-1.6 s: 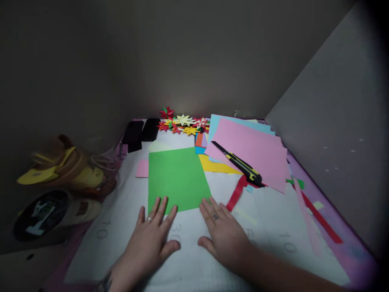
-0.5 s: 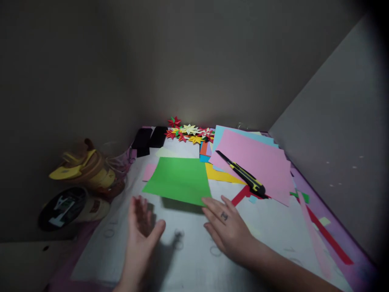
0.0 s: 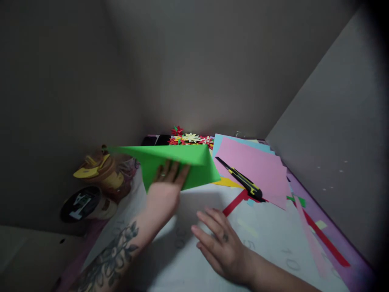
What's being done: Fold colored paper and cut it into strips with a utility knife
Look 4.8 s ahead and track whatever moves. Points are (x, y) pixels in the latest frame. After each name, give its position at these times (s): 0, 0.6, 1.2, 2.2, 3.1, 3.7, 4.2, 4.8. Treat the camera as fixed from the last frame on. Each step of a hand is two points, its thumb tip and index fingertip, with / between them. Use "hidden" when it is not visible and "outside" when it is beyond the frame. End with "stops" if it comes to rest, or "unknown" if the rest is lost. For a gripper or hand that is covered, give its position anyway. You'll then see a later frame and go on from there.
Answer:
green paper sheet: (176, 165) (190, 187) (193, 186) stops
left hand: (175, 186)/(186, 173) (172, 216)/(182, 207) (169, 204)/(171, 207) (173, 202)/(174, 192) (171, 194)/(166, 201) stops
right hand: (205, 240)/(192, 227) (212, 207)/(199, 198) (219, 207)/(212, 205) (218, 200)/(216, 194) (218, 194)/(222, 200) stops

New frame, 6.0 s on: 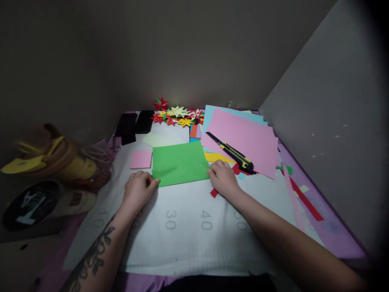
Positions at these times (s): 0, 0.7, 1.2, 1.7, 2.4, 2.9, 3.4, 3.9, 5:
left hand: (157, 179)/(151, 186) (157, 179)/(151, 185) (157, 179)/(151, 186) (157, 179)/(152, 182) (162, 185)/(179, 184) (159, 183)/(179, 183) (155, 195)/(167, 186) (145, 203)/(154, 190) (165, 190)/(163, 172)
right hand: (210, 170)/(210, 174) (211, 171)/(210, 174) (210, 172)/(210, 172) (211, 173)/(211, 172) (210, 172)/(211, 172) (192, 189)/(186, 180) (194, 191)/(189, 181) (213, 189)/(207, 179) (163, 193)/(163, 170)

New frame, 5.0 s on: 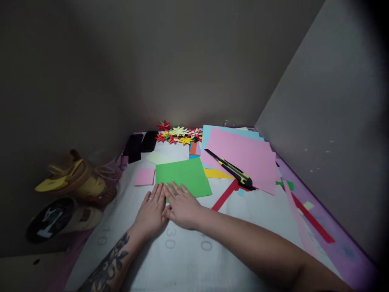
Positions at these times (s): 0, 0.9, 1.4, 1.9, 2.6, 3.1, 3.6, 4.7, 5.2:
green paper sheet: (182, 180) (181, 177) (151, 152) (174, 183) stops
left hand: (167, 206)/(166, 188) (166, 209)/(166, 204) (169, 175)/(167, 161) (179, 198)/(184, 186) (152, 203)/(157, 202) (154, 189)/(151, 197) (154, 192)/(151, 198) (153, 192)/(155, 188) (162, 199)/(176, 197)
right hand: (164, 209)/(165, 186) (194, 221)/(193, 197) (199, 232)/(190, 210) (194, 196)/(184, 186) (204, 192)/(201, 195) (202, 180)/(206, 188) (202, 182)/(205, 186) (203, 184)/(199, 178) (195, 194)/(181, 194)

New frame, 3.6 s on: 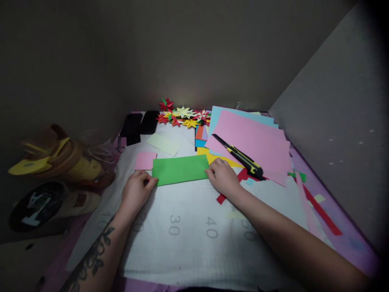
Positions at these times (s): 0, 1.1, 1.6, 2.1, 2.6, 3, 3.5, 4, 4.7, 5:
left hand: (155, 178)/(152, 184) (154, 178)/(156, 174) (164, 186)/(180, 184) (171, 190)/(183, 184) (155, 198)/(159, 187) (183, 190)/(183, 170) (184, 182)/(183, 165) (194, 181)/(185, 161) stops
right hand: (208, 169)/(210, 173) (208, 172)/(204, 165) (200, 181)/(185, 181) (192, 186)/(181, 183) (215, 187)/(206, 178) (199, 189)/(193, 176) (192, 169)/(192, 162) (191, 162)/(193, 166) (193, 163)/(193, 167) (188, 170)/(187, 164)

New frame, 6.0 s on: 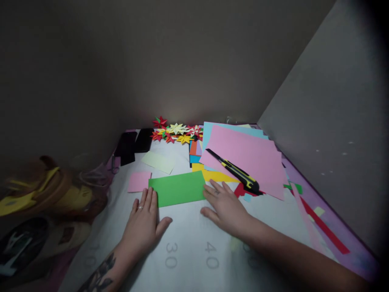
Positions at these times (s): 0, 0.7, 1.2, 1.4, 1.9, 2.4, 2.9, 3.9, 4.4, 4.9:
green paper sheet: (177, 188) (182, 203) (182, 203) stops
left hand: (166, 217)/(157, 194) (178, 232)/(174, 207) (196, 232)/(184, 202) (197, 231)/(185, 201) (198, 230)/(185, 200) (194, 230)/(185, 200) (177, 237)/(166, 207) (160, 196)/(161, 200) (161, 197)/(159, 201) (167, 201)/(177, 200)
right hand: (201, 209)/(201, 192) (198, 199)/(199, 198) (199, 189)/(200, 194) (199, 189)/(200, 194) (199, 190)/(201, 195) (187, 231)/(182, 206) (209, 242)/(207, 209) (205, 187)/(205, 193) (204, 186)/(205, 190) (194, 192)/(192, 188)

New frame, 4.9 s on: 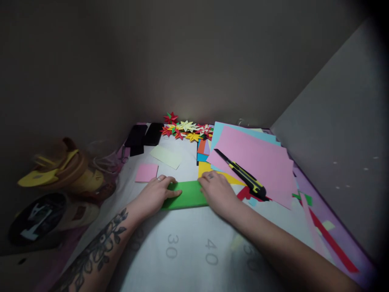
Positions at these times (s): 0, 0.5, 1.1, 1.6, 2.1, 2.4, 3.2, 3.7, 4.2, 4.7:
green paper sheet: (187, 195) (188, 194) (187, 197) (186, 194) (188, 197) (188, 196) (188, 185) (185, 191) (190, 187) (199, 197)
left hand: (173, 194)/(181, 194) (175, 194)/(181, 195) (168, 240)/(163, 206) (186, 234)/(183, 203) (176, 202)/(181, 191) (178, 207)/(179, 188) (166, 185)/(159, 171) (178, 197)/(189, 191) (184, 204)/(186, 196) (176, 200)/(179, 187)
right hand: (199, 188)/(197, 184) (196, 224)/(199, 192) (207, 221)/(209, 192) (192, 233)/(190, 201) (202, 204)/(198, 192) (199, 205)/(195, 186) (199, 189)/(203, 188) (194, 191)/(193, 195) (190, 206)/(192, 180) (200, 228)/(218, 175)

